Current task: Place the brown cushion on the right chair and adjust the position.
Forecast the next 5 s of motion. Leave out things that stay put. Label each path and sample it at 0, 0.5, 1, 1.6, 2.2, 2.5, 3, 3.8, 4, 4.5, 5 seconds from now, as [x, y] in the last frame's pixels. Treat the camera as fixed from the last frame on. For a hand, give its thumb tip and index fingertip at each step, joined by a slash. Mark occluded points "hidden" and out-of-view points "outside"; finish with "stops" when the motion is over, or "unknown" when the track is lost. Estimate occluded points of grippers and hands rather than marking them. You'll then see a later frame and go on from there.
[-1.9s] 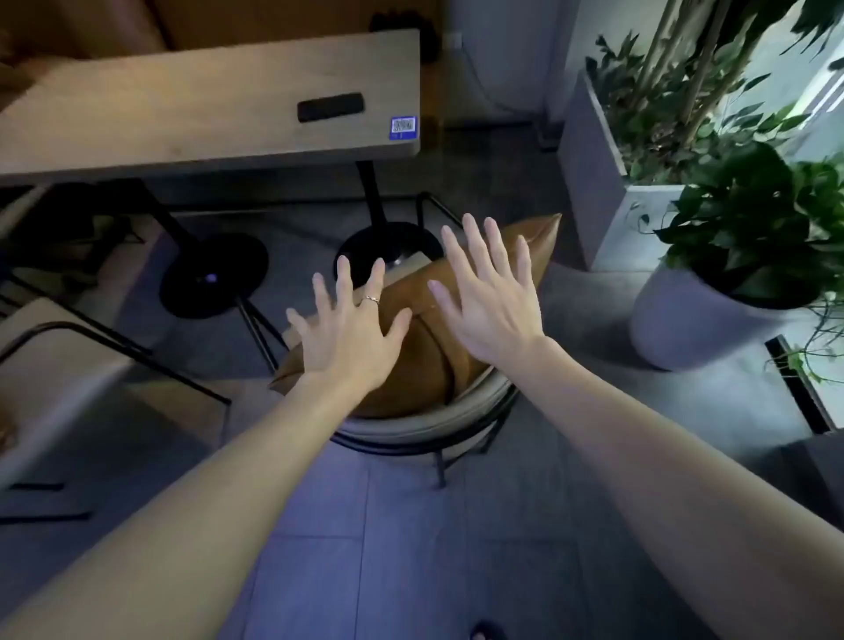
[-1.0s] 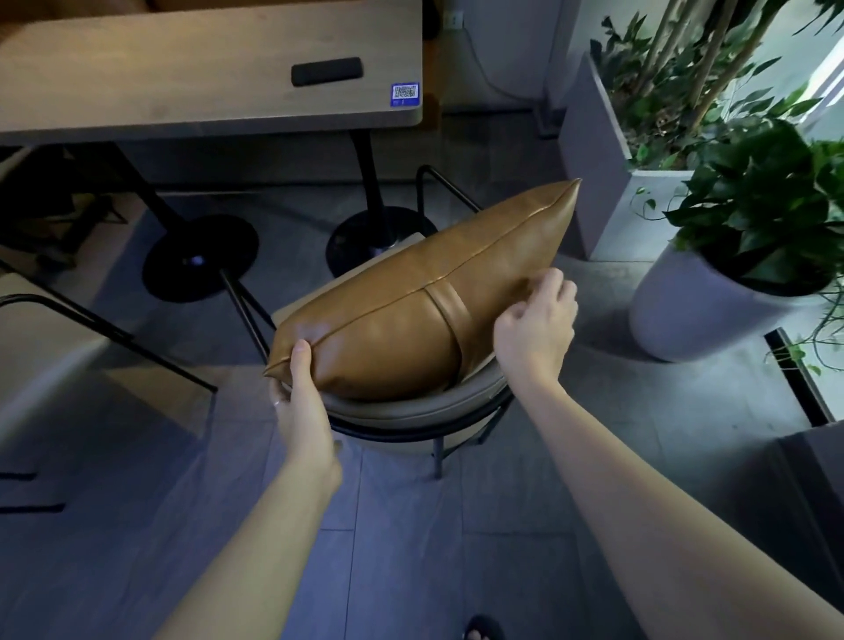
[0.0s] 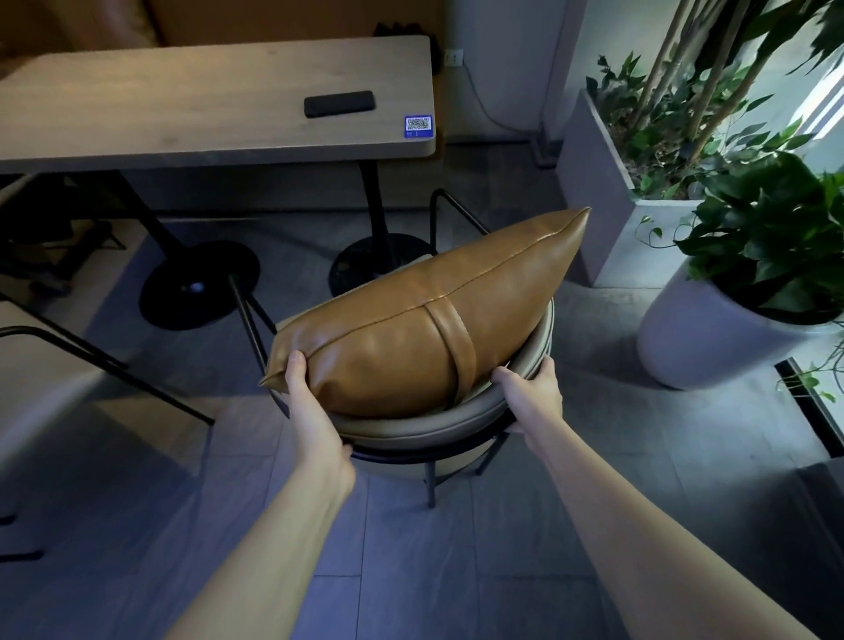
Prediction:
brown leather cushion: [425, 325] [390, 303] [351, 271] [338, 246] [338, 241] [329, 238] [334, 239] [284, 238] [281, 242] [272, 256] [270, 253]
grey chair with black metal frame: [415, 425] [373, 393] [335, 350] [313, 319] [324, 316] [314, 308] [316, 313] [332, 309] [331, 310] [319, 330] [317, 325]
left hand: [299, 350]/[318, 364] [252, 300]/[272, 329] [217, 244]/[247, 266] [190, 220]/[235, 236] [304, 256]/[249, 276] [279, 246]/[232, 266] [252, 259]/[200, 232] [418, 216]/[401, 172] [417, 212]/[399, 177] [406, 228]/[387, 191] [406, 222]/[388, 180]
right hand: [492, 372]/[523, 356] [441, 352]/[492, 344] [391, 321]/[445, 323] [358, 291]/[418, 300] [352, 290]/[415, 285] [338, 287]/[404, 283] [333, 286]/[399, 283] [389, 256]/[426, 240] [390, 255]/[415, 243] [379, 276]/[410, 262] [380, 273]/[408, 257]

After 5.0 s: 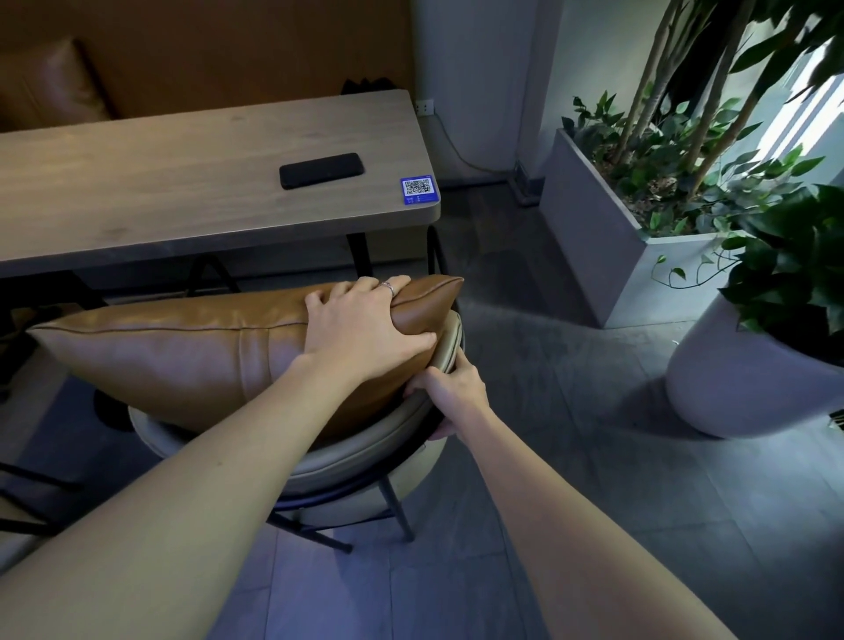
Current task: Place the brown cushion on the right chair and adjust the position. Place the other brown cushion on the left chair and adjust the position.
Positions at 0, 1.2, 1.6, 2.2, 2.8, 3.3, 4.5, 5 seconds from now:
brown leather cushion: [251, 354] [301, 377] outside stops
grey chair with black metal frame: [323, 465] [329, 458] [157, 461] stops
grey chair with black metal frame: [20, 521] [20, 521] [20, 521] [20, 521] [20, 521] outside outside outside
left hand: [437, 325]/[403, 269] [337, 338]/[324, 315] outside unknown
right hand: [405, 390]/[431, 354] [404, 380]/[410, 384] outside unknown

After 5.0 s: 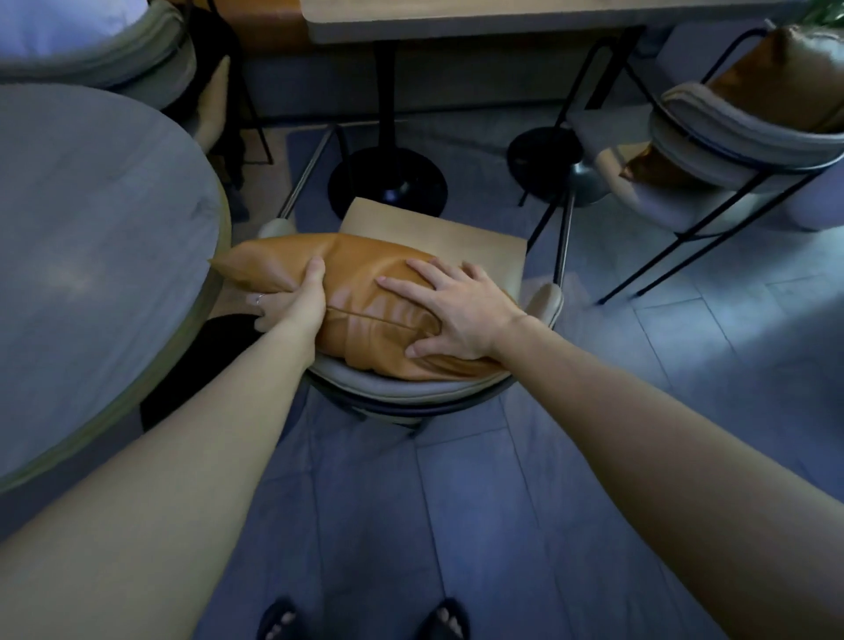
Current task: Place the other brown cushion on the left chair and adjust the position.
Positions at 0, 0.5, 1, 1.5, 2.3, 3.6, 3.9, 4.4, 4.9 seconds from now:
brown leather cushion: [369, 301] [397, 289] [413, 290] [425, 275] [441, 206] [446, 153] [451, 153] [475, 162] [487, 147]
grey chair with black metal frame: [409, 343] [406, 355] [406, 356] [418, 344] [429, 291] [434, 252] [439, 257] [461, 269] [464, 261]
left hand: [314, 254]/[255, 301] [321, 266]/[262, 299] [321, 268]/[280, 295] [349, 255]/[332, 270] [384, 176]/[345, 221] [382, 111]/[340, 165] [378, 114]/[341, 152] [398, 127]/[349, 163] [417, 125]/[365, 157]
right hand: [403, 351]/[382, 271] [426, 352]/[494, 295] [409, 368]/[502, 380] [444, 344]/[515, 341] [476, 239]/[525, 233] [453, 188]/[514, 195] [460, 195]/[504, 194] [479, 208]/[514, 207] [494, 195]/[527, 192]

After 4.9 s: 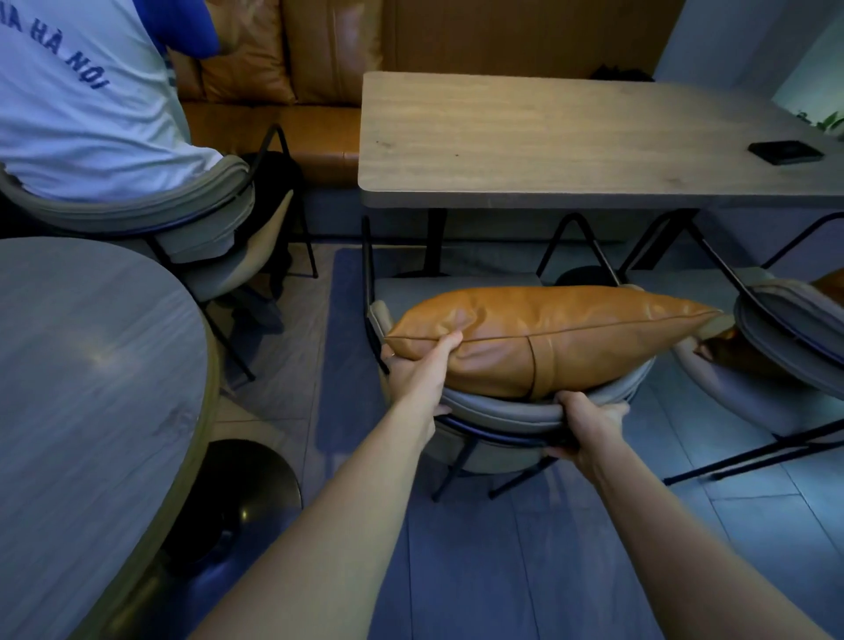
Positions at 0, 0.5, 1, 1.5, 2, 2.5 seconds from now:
grey chair with black metal frame: [501, 416] [494, 418] [524, 425] [505, 417] [507, 425] [501, 430]
left hand: [462, 329]/[396, 341] [455, 339]/[392, 346] [450, 335]/[400, 347] [440, 318]/[411, 325] [433, 322]/[392, 329] [394, 349]/[376, 373]
right hand: [550, 399]/[593, 400] [545, 402]/[599, 415] [431, 407]/[435, 376] [427, 382]/[423, 362] [423, 386]/[417, 364] [425, 365]/[435, 375]

